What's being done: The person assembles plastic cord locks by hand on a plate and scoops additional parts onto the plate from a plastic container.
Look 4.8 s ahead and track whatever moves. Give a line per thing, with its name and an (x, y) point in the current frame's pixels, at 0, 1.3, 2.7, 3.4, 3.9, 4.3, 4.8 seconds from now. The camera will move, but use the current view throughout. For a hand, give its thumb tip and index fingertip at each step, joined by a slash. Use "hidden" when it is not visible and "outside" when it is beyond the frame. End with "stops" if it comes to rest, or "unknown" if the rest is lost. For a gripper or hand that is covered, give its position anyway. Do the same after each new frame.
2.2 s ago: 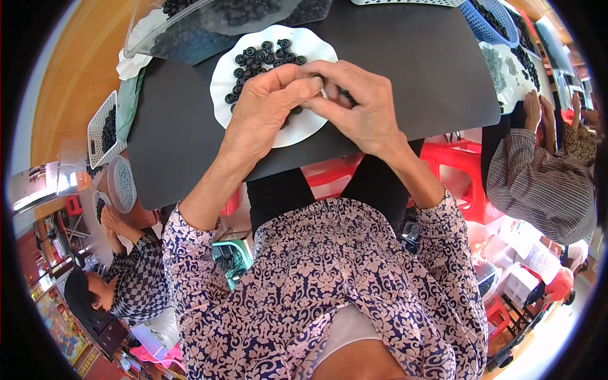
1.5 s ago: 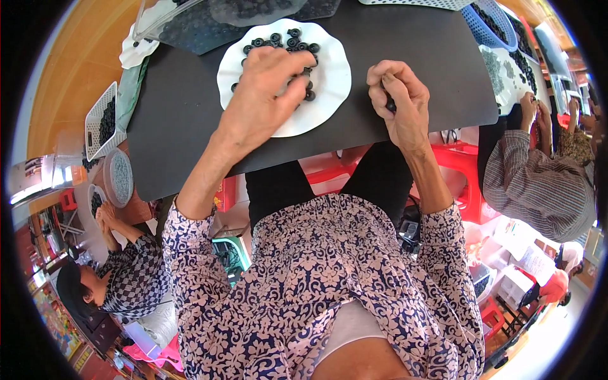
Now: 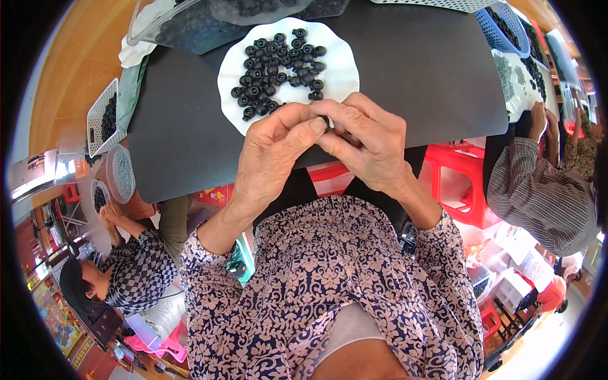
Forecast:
handful of black cord locks: hidden (406, 108) (411, 104) (410, 110) (407, 108) (407, 110) (370, 96)
left hand: (313, 120)/(326, 112) (312, 75)/(309, 66) (155, 27)/(148, 25) (292, 99)/(302, 79) (266, 70)/(271, 58) (270, 72)/(271, 60) (298, 94)/(309, 84)
right hand: (317, 136)/(315, 104) (380, 95)/(373, 89) (401, 97)/(391, 88) (390, 99)/(382, 89) (391, 101)/(380, 97) (389, 103)/(377, 99) (341, 98)/(336, 79)

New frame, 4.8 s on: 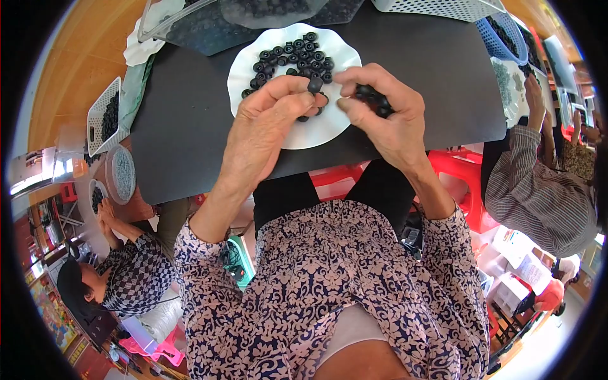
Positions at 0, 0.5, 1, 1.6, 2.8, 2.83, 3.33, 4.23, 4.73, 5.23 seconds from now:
handful of black cord locks: (374, 100) (348, 108) (349, 102) (322, 100) hidden hidden hidden hidden hidden hidden
black plastic cord lock: (314, 85) (325, 97) hidden hidden hidden hidden hidden hidden hidden hidden
left hand: (305, 96)/(315, 86) (310, 99)/(325, 92) (313, 103)/(334, 108) (296, 94)/(309, 100) (286, 134)/(304, 135) (281, 129)/(297, 130) (322, 133)/(327, 127) (248, 108)/(249, 94) (266, 105)/(270, 89) (282, 100)/(278, 87)
right hand: (345, 101)/(341, 82) (316, 111)/(309, 82) (328, 122)/(307, 101) (315, 111)/(312, 81) outside outside (324, 37)/(315, 26) (341, 106)/(340, 98) (337, 91)/(332, 80) (323, 92)/(320, 75)

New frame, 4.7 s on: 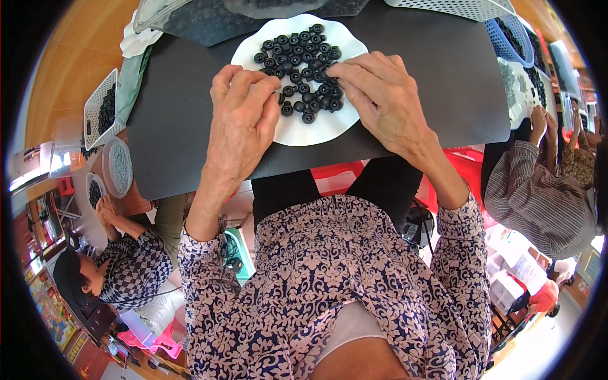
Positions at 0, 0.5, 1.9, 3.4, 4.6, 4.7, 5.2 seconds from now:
handful of black cord locks: hidden hidden hidden (374, 110) (332, 99) stops
left hand: (270, 98)/(274, 83) (286, 94)/(282, 81) (283, 99)/(281, 68) (308, 84)/(322, 70) (237, 55)/(237, 49) (230, 60)/(228, 54) (224, 73)/(223, 60)
right hand: (343, 87)/(339, 76) (329, 88)/(326, 70) (304, 114)/(301, 85) (332, 110)/(330, 81) (330, 99)/(312, 96) (328, 98)/(309, 93) (316, 91)/(309, 94)

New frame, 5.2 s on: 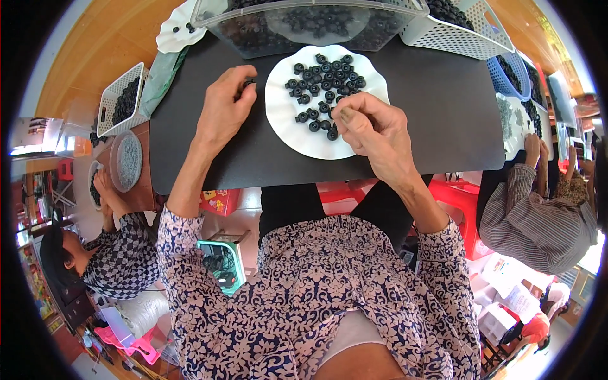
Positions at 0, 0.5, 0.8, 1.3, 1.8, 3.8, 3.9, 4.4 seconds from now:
handful of black cord locks: (350, 123) (349, 123) (364, 128) (389, 137) (387, 114) (382, 123) (381, 122) (411, 106)
black plastic cord lock: (248, 84) (317, 107) (325, 122) hidden hidden hidden hidden hidden
left hand: (254, 87)/(254, 74) (313, 107)/(316, 84) (316, 120)/(320, 97) (310, 64)/(322, 49) (321, 80)/(323, 70) (355, 97)/(363, 100) (354, 96)/(363, 99) (327, 138)/(335, 132)
right hand: (341, 114)/(333, 116) (322, 123)/(324, 93) (322, 134)/(325, 109) (378, 106)/(363, 111) (356, 112)/(353, 95) (355, 116)/(358, 89) (351, 114)/(354, 87) (407, 106)/(398, 101)

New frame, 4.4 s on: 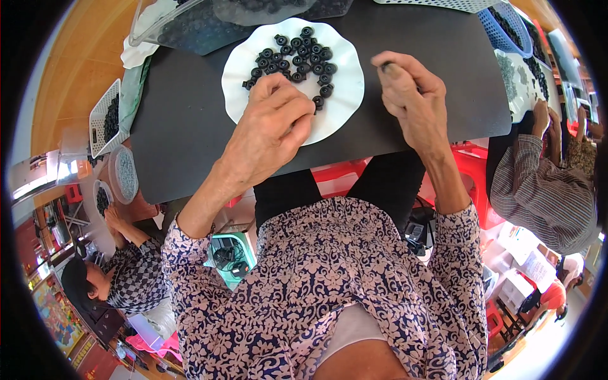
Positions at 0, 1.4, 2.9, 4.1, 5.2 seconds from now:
handful of black cord locks: (391, 71) (398, 100) (364, 70) (395, 100) (401, 100)
left hand: (302, 120)/(309, 112) (292, 96)/(289, 79) (287, 61)/(300, 56) (255, 79)/(264, 73) (261, 98)/(275, 80)
right hand: (387, 72)/(376, 67) (365, 93)/(361, 92) (329, 75)/(325, 49) (390, 85)/(378, 77) (404, 80)/(385, 78)

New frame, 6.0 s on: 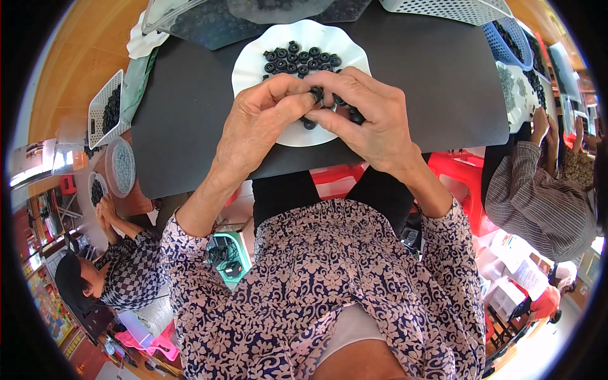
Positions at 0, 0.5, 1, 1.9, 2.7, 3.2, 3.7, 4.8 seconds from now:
handful of black cord locks: (351, 111) (354, 88) (377, 90) (367, 79) (360, 85) (356, 89) (342, 97) hidden
black plastic cord lock: (316, 94) (334, 80) hidden hidden hidden hidden hidden hidden
left hand: (308, 99)/(313, 97) (269, 91)/(277, 76) (289, 95)/(292, 77) (252, 78)/(267, 78) (316, 82)/(343, 85) (307, 79)/(332, 75) (296, 84)/(315, 74) (259, 101)/(266, 89)
right hand: (317, 111)/(312, 83) (323, 93)/(324, 71) (340, 85)/(333, 77) (334, 76)/(330, 60) (333, 88)/(327, 77) (320, 89)/(315, 70) (316, 101)/(316, 79) (404, 28)/(396, 21)

